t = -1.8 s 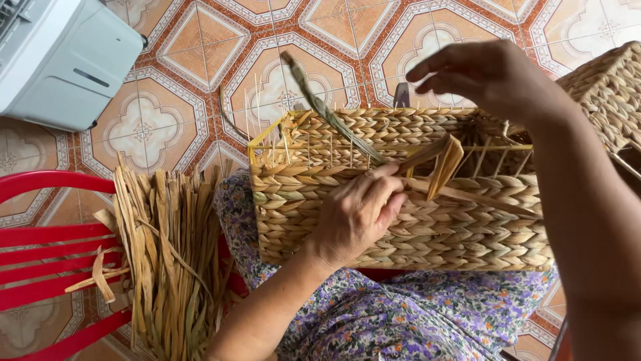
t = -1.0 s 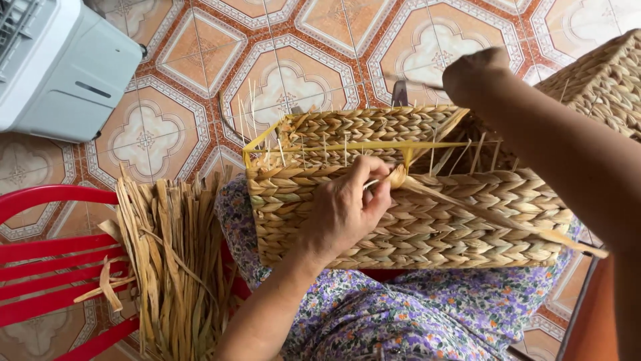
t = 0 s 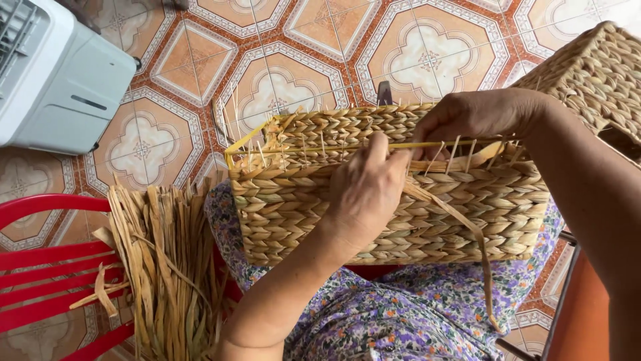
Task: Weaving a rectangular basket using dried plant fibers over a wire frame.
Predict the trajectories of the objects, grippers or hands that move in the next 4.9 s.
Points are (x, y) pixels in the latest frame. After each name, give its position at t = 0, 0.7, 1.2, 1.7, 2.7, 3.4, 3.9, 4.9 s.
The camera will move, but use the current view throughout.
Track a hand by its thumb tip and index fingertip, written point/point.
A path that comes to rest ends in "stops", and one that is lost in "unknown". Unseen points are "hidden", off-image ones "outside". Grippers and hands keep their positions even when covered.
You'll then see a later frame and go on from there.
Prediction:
left hand: (402, 164)/(403, 154) (384, 188)/(378, 183) (458, 122)/(471, 106) (242, 154)/(201, 137) (232, 183)/(229, 168) (390, 175)/(386, 171) (390, 166)/(390, 164) (406, 172)/(396, 171)
right hand: (427, 148)/(416, 154) (432, 65)/(423, 65) (431, 163)/(431, 134) (543, 199)/(541, 197) (505, 248)/(508, 236) (495, 184)/(456, 179) (426, 203)/(430, 174) (436, 205)/(430, 191)

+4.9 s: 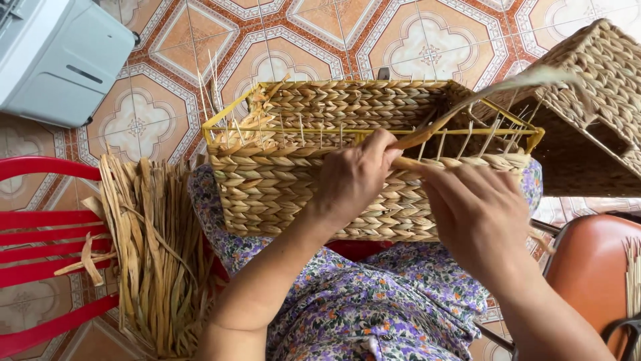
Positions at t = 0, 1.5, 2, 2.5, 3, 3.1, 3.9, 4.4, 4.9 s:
unfinished woven basket with yellow wire frame: (369, 162) (360, 160) (364, 159) (363, 158) (360, 158) (363, 156) (357, 160) stops
left hand: (397, 149)/(387, 148) (394, 167)/(383, 146) (417, 155)/(412, 153) (405, 146)/(400, 144) (420, 150)/(424, 147) (415, 139)/(419, 137) (424, 149)/(413, 148) (425, 142)/(430, 143) (435, 161)/(444, 151)
right hand: (424, 180)/(418, 164) (553, 176)/(569, 160) (485, 179)/(479, 164) (420, 160)/(420, 152) (480, 173)/(495, 171) (479, 175)/(490, 177) (450, 167)/(448, 153) (452, 166)/(459, 137) (516, 175)/(525, 178)

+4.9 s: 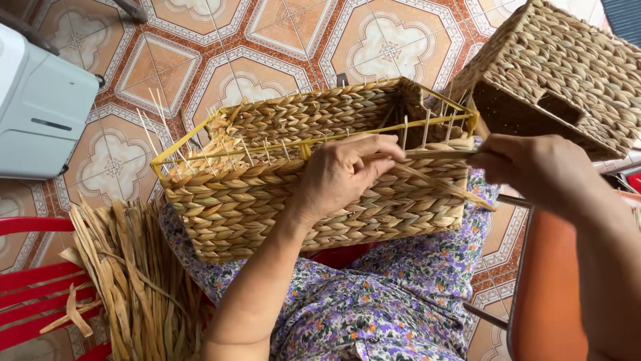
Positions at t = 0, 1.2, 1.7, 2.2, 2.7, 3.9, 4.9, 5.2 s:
left hand: (390, 159)/(395, 149) (395, 145)/(392, 141) (412, 151)/(415, 142) (411, 143)/(412, 137) (406, 146)/(412, 138) (414, 145)/(411, 141) (406, 151)/(404, 133) (443, 158)/(443, 139)
right hand: (475, 158)/(486, 159) (408, 158)/(411, 146) (478, 146)/(485, 133) (471, 174)/(479, 158) (487, 158)/(497, 153) (442, 144)/(444, 142) (468, 189)/(470, 161) (507, 167)/(491, 160)

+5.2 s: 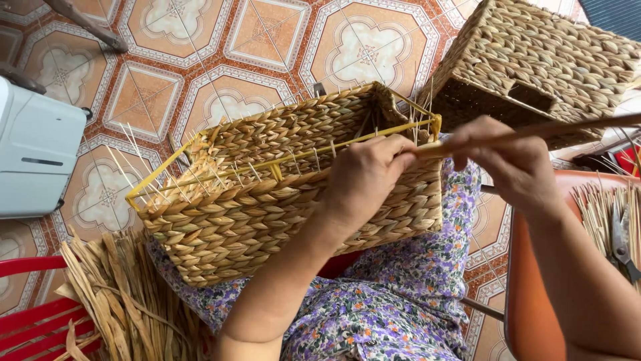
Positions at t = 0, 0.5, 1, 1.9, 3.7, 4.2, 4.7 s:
long tan dried fiber strand: hidden hidden hidden hidden (110, 291) (358, 238) (418, 217)
left hand: (415, 159)/(412, 139) (408, 137)/(405, 139) (412, 138)/(412, 127) (402, 140)/(400, 130) (126, 308)/(131, 300) (297, 283)/(310, 283) (384, 257)/(389, 265)
right hand: (475, 162)/(457, 157) (423, 162)/(424, 154) (443, 143)/(451, 140) (414, 159)/(414, 150) unknown

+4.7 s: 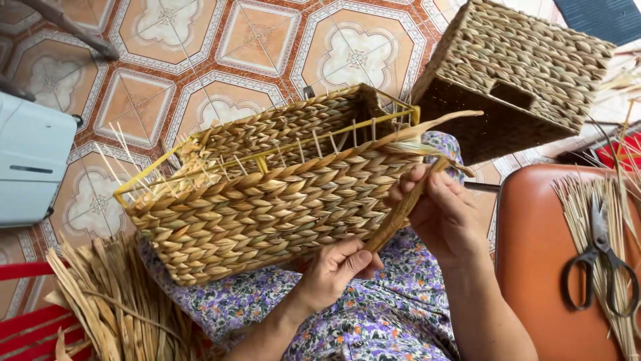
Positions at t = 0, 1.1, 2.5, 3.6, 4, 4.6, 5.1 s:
long tan dried fiber strand: (399, 215) (357, 234) (536, 255) (543, 218) (523, 205) (533, 214) (541, 221)
left hand: (367, 255)/(373, 263) (301, 236)/(302, 230) (357, 212)/(355, 204) (373, 172)/(376, 166) (378, 151)/(374, 146) (395, 162)/(389, 148) (395, 154)/(387, 144)
right hand: (439, 180)/(416, 174) (415, 244)/(401, 231) (407, 213)/(409, 204) (388, 158)/(381, 136) (401, 171)/(415, 158) (412, 133)/(406, 120) (416, 137)/(417, 126)

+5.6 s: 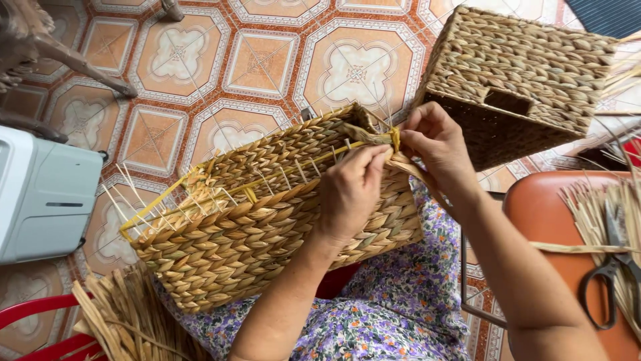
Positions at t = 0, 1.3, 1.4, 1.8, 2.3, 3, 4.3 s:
unfinished woven basket with yellow wire frame: (275, 207) (274, 214) (274, 213) (275, 215) (273, 209) (303, 256) (268, 286)
long tan dried fiber strand: (451, 209) (457, 235) (455, 233) (414, 148) (516, 187) (413, 269) outside
left hand: (384, 157)/(385, 150) (387, 154)/(395, 142) (388, 153)/(396, 138) (384, 156)/(395, 140) (406, 119)/(396, 118) (153, 230)/(116, 247) (224, 318)/(200, 307)
right hand: (400, 137)/(406, 128) (469, 142)/(454, 144) (445, 162)/(438, 156) (423, 142)/(417, 131) (417, 148)/(412, 138) (492, 149)/(461, 121) (367, 274)/(365, 263)

